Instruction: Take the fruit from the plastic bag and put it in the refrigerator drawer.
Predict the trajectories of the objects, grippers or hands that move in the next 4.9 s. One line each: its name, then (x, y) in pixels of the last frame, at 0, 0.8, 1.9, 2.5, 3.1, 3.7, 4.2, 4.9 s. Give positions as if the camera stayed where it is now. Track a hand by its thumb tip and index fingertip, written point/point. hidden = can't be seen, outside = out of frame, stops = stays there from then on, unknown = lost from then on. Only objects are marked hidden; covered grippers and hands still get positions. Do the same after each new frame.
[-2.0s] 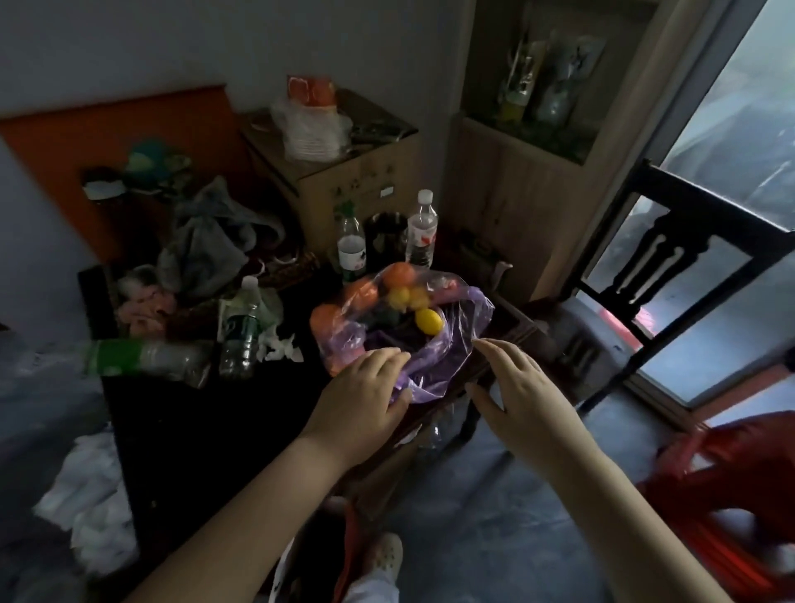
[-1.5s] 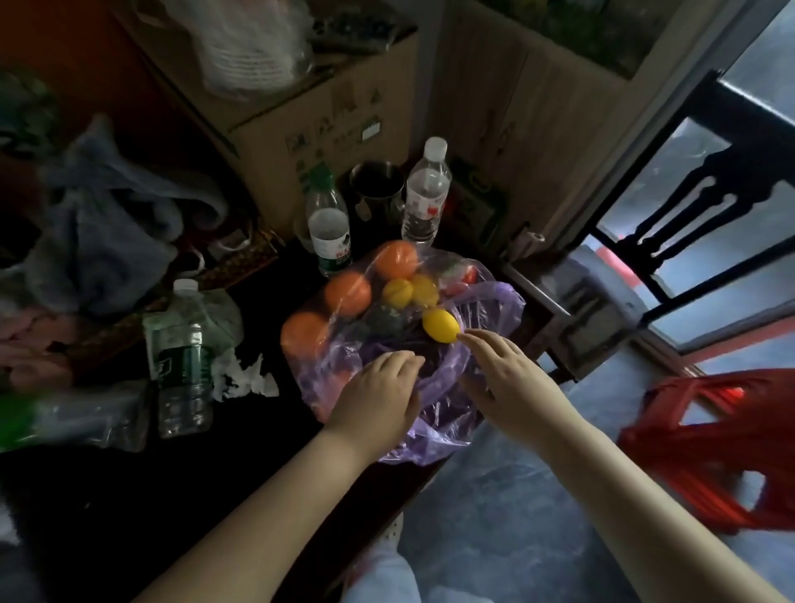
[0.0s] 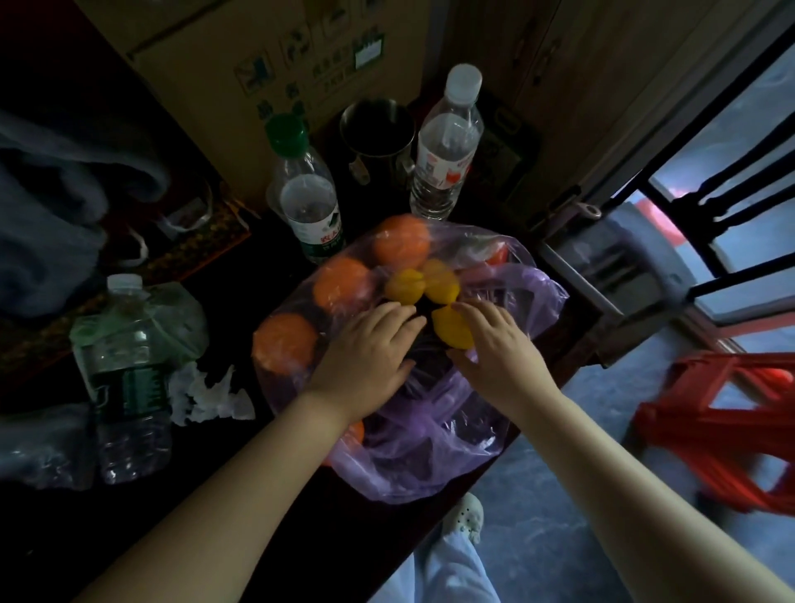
yellow lemon: (455, 327) (489, 360) hidden hidden hidden hidden hidden hidden
right hand: (448, 351)/(454, 301) (481, 390)/(496, 332) unknown

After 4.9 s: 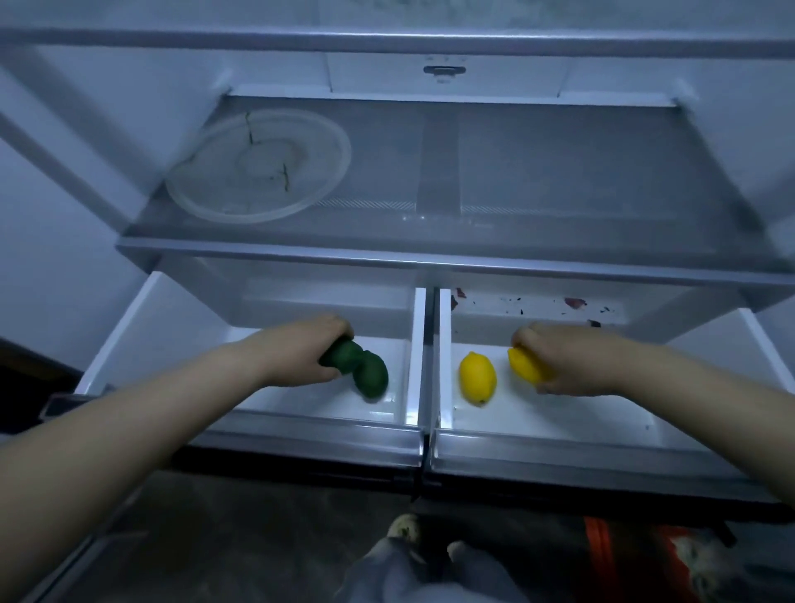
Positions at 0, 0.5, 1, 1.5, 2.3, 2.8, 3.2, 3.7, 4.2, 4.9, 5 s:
green lime: (340, 356) (340, 367) (344, 377) stops
yellow lemon: (529, 363) (516, 376) (515, 375) (523, 386) stops
left hand: (343, 370)/(349, 343) (336, 376)/(340, 356) (338, 382)/(347, 363) (367, 344)/(368, 298) outside unknown
right hand: (530, 380)/(516, 344) (511, 388)/(493, 354) (509, 394)/(492, 352) (497, 342)/(478, 307) outside unknown

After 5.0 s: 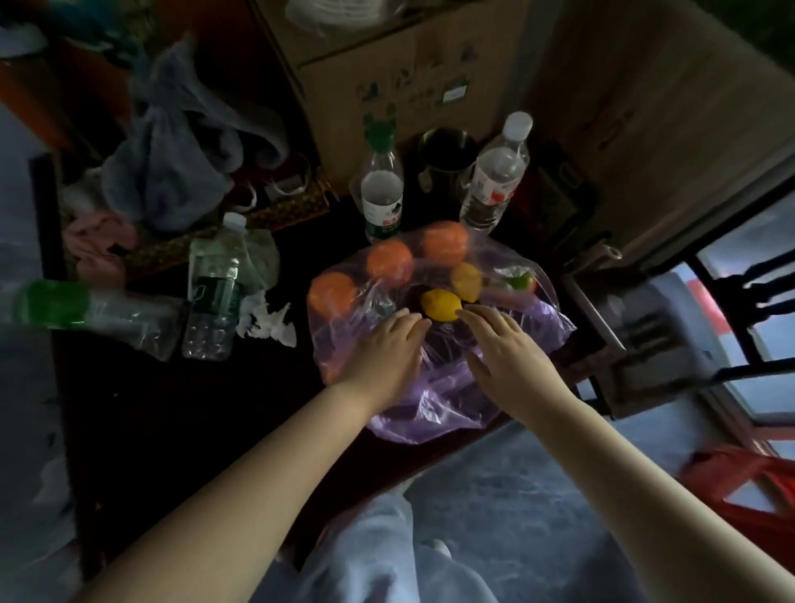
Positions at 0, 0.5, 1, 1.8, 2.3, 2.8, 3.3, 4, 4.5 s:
green lime: hidden hidden (391, 316) (536, 347) outside hidden hidden hidden hidden
yellow lemon: (441, 305) (437, 302) (440, 307) (613, 379) hidden hidden hidden hidden hidden
left hand: (416, 346)/(427, 309) (380, 328)/(392, 293) (390, 328)/(391, 294) (544, 382)/(569, 327) unknown
right hand: (469, 354)/(462, 310) (439, 322)/(429, 288) (447, 329)/(433, 288) (590, 408)/(626, 334) unknown

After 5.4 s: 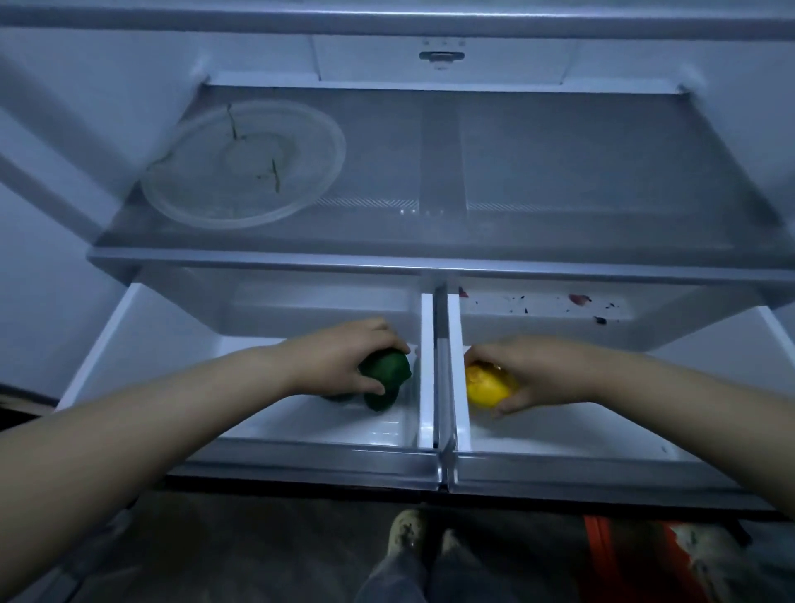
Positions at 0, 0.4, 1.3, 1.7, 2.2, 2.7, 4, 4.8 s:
green lime: (385, 369) (385, 374) (374, 379) (378, 383) (368, 385) (378, 419) hidden hidden
yellow lemon: (488, 384) (489, 392) (491, 379) (479, 374) (483, 384) (492, 423) hidden hidden
left hand: (384, 387)/(408, 348) (386, 389)/(406, 354) (383, 394)/(390, 370) (378, 390)/(399, 363) (377, 397)/(386, 359) (401, 362)/(392, 314) unknown
right hand: (489, 410)/(463, 359) (488, 417)/(461, 367) (488, 397)/(473, 355) (472, 391)/(458, 351) (475, 405)/(456, 355) (484, 358)/(465, 319) unknown

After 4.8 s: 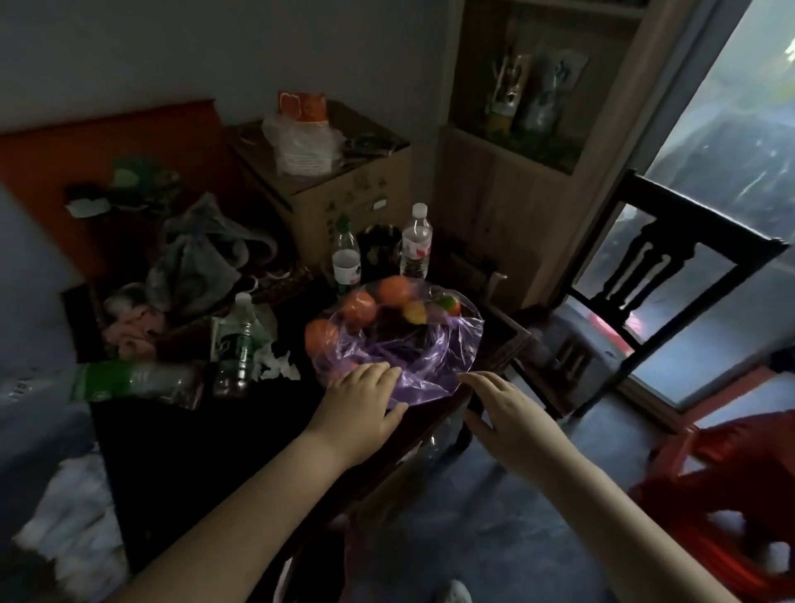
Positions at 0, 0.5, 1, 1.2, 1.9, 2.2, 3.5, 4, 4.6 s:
yellow lemon: (415, 312) (415, 312) (415, 312) (415, 312) (420, 316) (419, 329) outside hidden hidden
red and green tomato: (448, 305) (448, 305) (448, 305) (448, 305) (441, 308) (441, 321) outside hidden hidden
left hand: (410, 396)/(399, 357) (414, 362)/(404, 335) (409, 351)/(407, 329) (411, 344)/(411, 317) (422, 321)/(422, 297) (411, 337)/(416, 315) outside unknown
right hand: (459, 403)/(453, 365) (444, 344)/(439, 323) (430, 345)/(424, 322) (432, 338)/(427, 315) (440, 314)/(438, 293) (440, 331)/(438, 306) outside unknown

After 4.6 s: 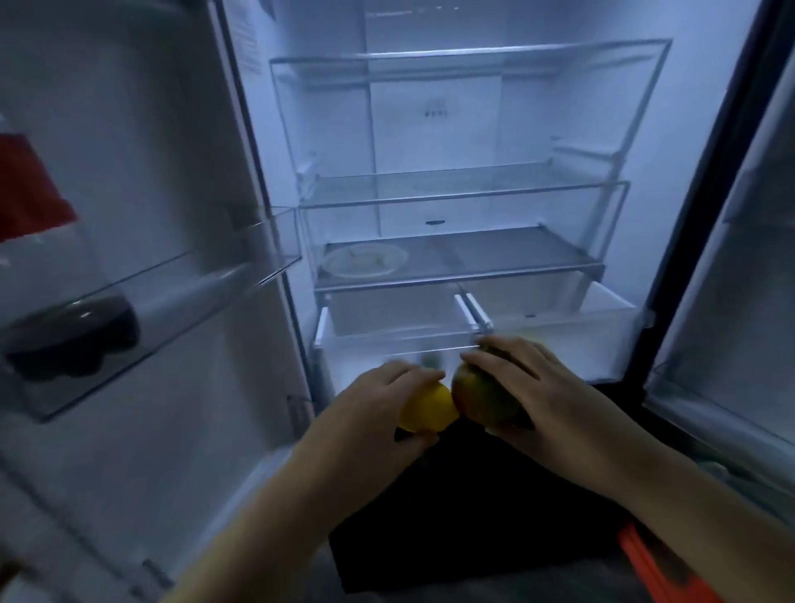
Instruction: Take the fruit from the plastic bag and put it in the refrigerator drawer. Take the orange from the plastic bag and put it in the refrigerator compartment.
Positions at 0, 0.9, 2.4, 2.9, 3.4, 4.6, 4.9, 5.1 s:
yellow lemon: (427, 407) (537, 291) (559, 348) (553, 344) (552, 340) hidden hidden hidden
red and green tomato: (487, 390) (571, 285) (546, 246) (547, 245) (544, 245) (571, 227) hidden hidden
left hand: (436, 436)/(447, 371) (542, 301)/(548, 276) (556, 348)/(565, 338) (554, 347)/(556, 334) (553, 345)/(554, 324) (469, 277)/(422, 263) (388, 405)/(305, 384) outside
right hand: (481, 428)/(463, 350) (568, 305)/(558, 271) (537, 262)/(540, 240) (537, 261)/(543, 240) (535, 262)/(544, 239) (460, 269)/(444, 248) (378, 392)/(336, 358) outside

